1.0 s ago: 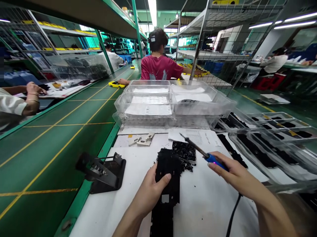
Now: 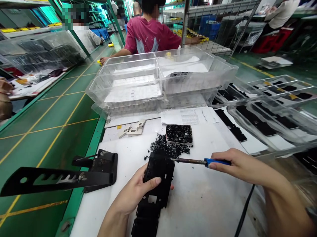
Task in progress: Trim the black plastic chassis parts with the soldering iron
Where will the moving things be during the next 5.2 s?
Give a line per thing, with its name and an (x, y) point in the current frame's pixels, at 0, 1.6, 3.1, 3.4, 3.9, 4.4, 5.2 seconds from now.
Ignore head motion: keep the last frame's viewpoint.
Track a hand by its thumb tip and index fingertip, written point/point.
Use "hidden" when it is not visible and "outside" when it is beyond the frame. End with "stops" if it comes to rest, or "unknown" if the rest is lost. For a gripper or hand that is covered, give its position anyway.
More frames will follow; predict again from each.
blue-handled soldering iron: (207, 162) (181, 130) (180, 150) (181, 155) (172, 168) (177, 170) (191, 161)
black plastic chassis plate: (155, 192) (157, 199) (163, 194) (166, 202) (161, 219) (168, 233) (184, 211)
left hand: (164, 175)/(164, 168) (163, 188)/(152, 166) (167, 173)/(165, 159) (167, 181)/(166, 164) (163, 194)/(161, 170) (163, 196)/(170, 188) (189, 220)/(173, 172)
right hand: (209, 167)/(222, 173) (182, 136)/(182, 138) (164, 159)/(171, 162) (164, 163)/(170, 166) (160, 175)/(177, 184) (161, 192)/(178, 186) (181, 172)/(191, 182)

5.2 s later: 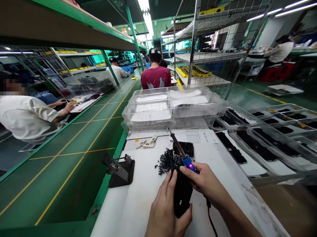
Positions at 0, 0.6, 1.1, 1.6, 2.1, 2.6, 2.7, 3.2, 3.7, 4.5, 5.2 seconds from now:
blue-handled soldering iron: (187, 162) (199, 174) (197, 175) (198, 177) (197, 173) (175, 157) (165, 146) (151, 140) (173, 168) (182, 171) (190, 174)
black plastic chassis plate: (182, 194) (148, 206) (149, 205) (150, 205) (145, 207) (149, 217) (146, 217) (141, 214) (168, 201) (178, 205) (183, 211)
small flat metal piece: hidden hidden hidden hidden hidden hidden hidden (150, 147) (168, 177) (174, 176) (177, 177)
left hand: (186, 205)/(176, 171) (135, 191)/(162, 181) (138, 194)/(164, 184) (138, 194)/(165, 186) (134, 194)/(155, 181) (149, 199)/(147, 186) (146, 199)/(149, 192) (136, 202)/(145, 190) (158, 179)/(158, 166) (164, 172)/(185, 173) (167, 176)/(185, 172)
right hand: (180, 166)/(187, 176) (201, 180)/(209, 186) (198, 179)/(208, 186) (199, 181)/(209, 187) (197, 178)/(203, 180) (168, 158)/(170, 162) (161, 149)/(163, 151) (150, 143)/(152, 140) (165, 172)/(169, 175) (173, 175)/(180, 183) (177, 178)/(183, 183)

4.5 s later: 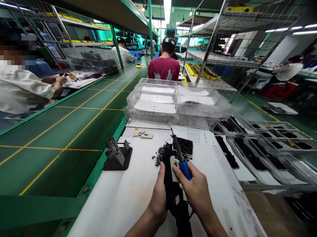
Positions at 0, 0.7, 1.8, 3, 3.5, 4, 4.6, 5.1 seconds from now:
blue-handled soldering iron: (183, 165) (192, 169) (194, 179) (215, 182) (217, 182) (215, 183) (219, 186) (206, 186)
black plastic chassis plate: (176, 196) (181, 203) (174, 193) (144, 201) (147, 199) (142, 199) (142, 201) (140, 201)
small flat metal piece: (174, 169) (179, 170) (175, 157) hidden hidden hidden hidden hidden
left hand: (166, 163)/(185, 167) (169, 168)/(186, 166) (173, 165)/(179, 167) (165, 185)/(155, 189) (167, 188)/(160, 194) (162, 182)/(149, 183) (163, 188)/(150, 189) (162, 182)/(150, 184)
right hand: (174, 167)/(179, 176) (179, 171)/(184, 177) (180, 178)/(183, 176) (217, 188)/(227, 191) (219, 187)/(232, 197) (218, 187)/(232, 190) (220, 191)/(234, 197) (209, 193)/(222, 195)

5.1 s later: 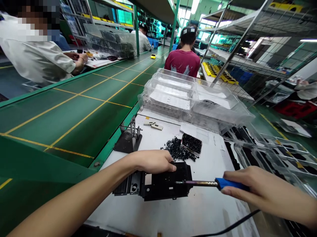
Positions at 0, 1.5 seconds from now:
left hand: (177, 170)/(165, 169) (182, 173)/(170, 176)

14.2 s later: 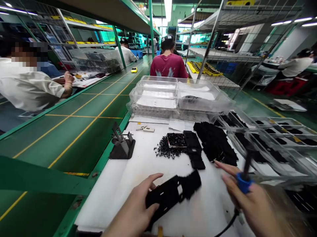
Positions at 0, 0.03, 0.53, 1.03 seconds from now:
blue-handled soldering iron: (244, 181) (229, 175) (166, 152) (158, 150)
black plastic chassis plate: (172, 194) (170, 199) (138, 201) (141, 191)
left hand: (156, 204)/(159, 174) (151, 204)/(155, 176) (139, 182)/(143, 177) (136, 193)/(145, 174)
right hand: (209, 175)/(206, 163) (209, 175)/(206, 163) (160, 157)/(159, 155) (157, 154)/(155, 155)

